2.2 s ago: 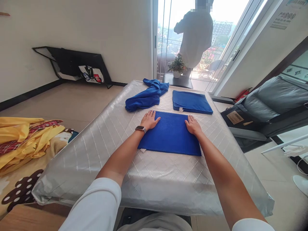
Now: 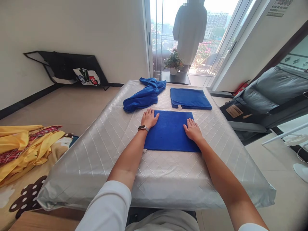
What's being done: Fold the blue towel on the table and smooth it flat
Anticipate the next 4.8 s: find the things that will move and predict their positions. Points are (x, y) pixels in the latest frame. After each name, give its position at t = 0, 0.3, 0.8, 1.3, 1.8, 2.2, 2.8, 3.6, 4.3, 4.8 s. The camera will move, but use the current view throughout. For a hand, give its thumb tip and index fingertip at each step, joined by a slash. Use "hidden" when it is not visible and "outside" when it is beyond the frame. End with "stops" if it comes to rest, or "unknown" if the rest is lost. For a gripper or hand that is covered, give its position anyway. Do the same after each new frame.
left hand: (158, 114)/(154, 109) (158, 114)/(153, 110) (189, 120)/(185, 115) (167, 118)/(163, 113) (160, 118)/(154, 113) unknown
right hand: (184, 126)/(187, 120) (184, 125)/(187, 120) (184, 126)/(187, 119) (184, 125)/(187, 120) (185, 122)/(187, 117) (184, 118)/(187, 113) (184, 118)/(187, 113) (184, 118)/(187, 113) (184, 122)/(187, 117) (185, 123)/(188, 118)

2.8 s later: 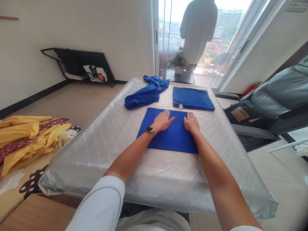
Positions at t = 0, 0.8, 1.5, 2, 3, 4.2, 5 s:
left hand: (173, 117)/(169, 112) (160, 113)/(155, 109) (159, 114)/(154, 109) (182, 120)/(181, 115) (160, 120)/(153, 114) (197, 134)/(194, 126) (152, 132)/(147, 124)
right hand: (185, 117)/(189, 113) (185, 117)/(189, 113) (184, 122)/(188, 117) (185, 123)/(188, 117) (185, 122)/(189, 117) (185, 134)/(187, 125) (185, 131)/(189, 124)

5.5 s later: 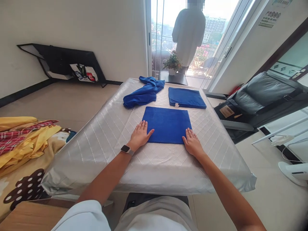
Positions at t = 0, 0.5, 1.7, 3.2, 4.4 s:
left hand: (153, 130)/(146, 122) (185, 140)/(182, 130) (148, 140)/(145, 129) (153, 121)/(147, 116) (163, 124)/(159, 116)
right hand: (183, 136)/(186, 129) (184, 138)/(185, 130) (184, 134)/(186, 127) (183, 127)/(185, 121) (180, 115)/(184, 111)

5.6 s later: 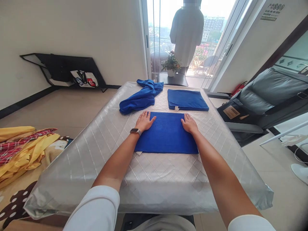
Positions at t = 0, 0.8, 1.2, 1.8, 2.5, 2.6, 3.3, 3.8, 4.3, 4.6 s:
left hand: (155, 117)/(149, 112) (154, 117)/(149, 112) (174, 119)/(173, 116) (168, 123)/(164, 118) (153, 122)/(146, 117) unknown
right hand: (182, 119)/(185, 114) (183, 126)/(186, 121) (182, 126)/(185, 121) (182, 126)/(185, 121) (183, 123)/(186, 118) (183, 120)/(186, 115) stops

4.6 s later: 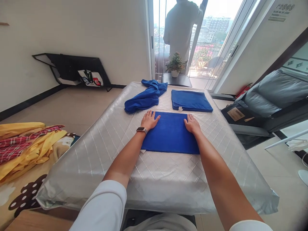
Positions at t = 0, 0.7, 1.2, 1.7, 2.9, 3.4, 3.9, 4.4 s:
left hand: (160, 116)/(154, 111) (159, 116)/(154, 111) (189, 122)/(186, 116) (185, 125)/(179, 119) (156, 123)/(150, 118) (155, 124)/(149, 118) (187, 138)/(184, 129) (177, 131)/(173, 124)

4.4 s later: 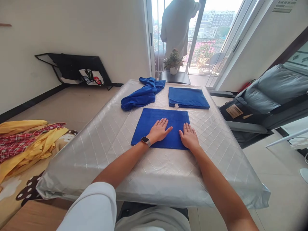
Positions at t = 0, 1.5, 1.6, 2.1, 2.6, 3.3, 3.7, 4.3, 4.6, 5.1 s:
left hand: (172, 128)/(169, 121) (166, 138)/(165, 126) (181, 145)/(180, 132) (167, 140)/(166, 130) (148, 141)/(145, 130) (147, 141)/(144, 130) (165, 138)/(161, 128) (176, 124)/(170, 117) (154, 119)/(148, 114) (152, 119)/(145, 114)
right hand: (180, 131)/(184, 125) (181, 141)/(185, 133) (181, 142)/(185, 133) (181, 141)/(185, 133) (181, 141)/(185, 133) (181, 126)/(185, 121) (181, 126)/(184, 120) (181, 126)/(184, 121) (181, 126)/(184, 121) (182, 120)/(185, 116)

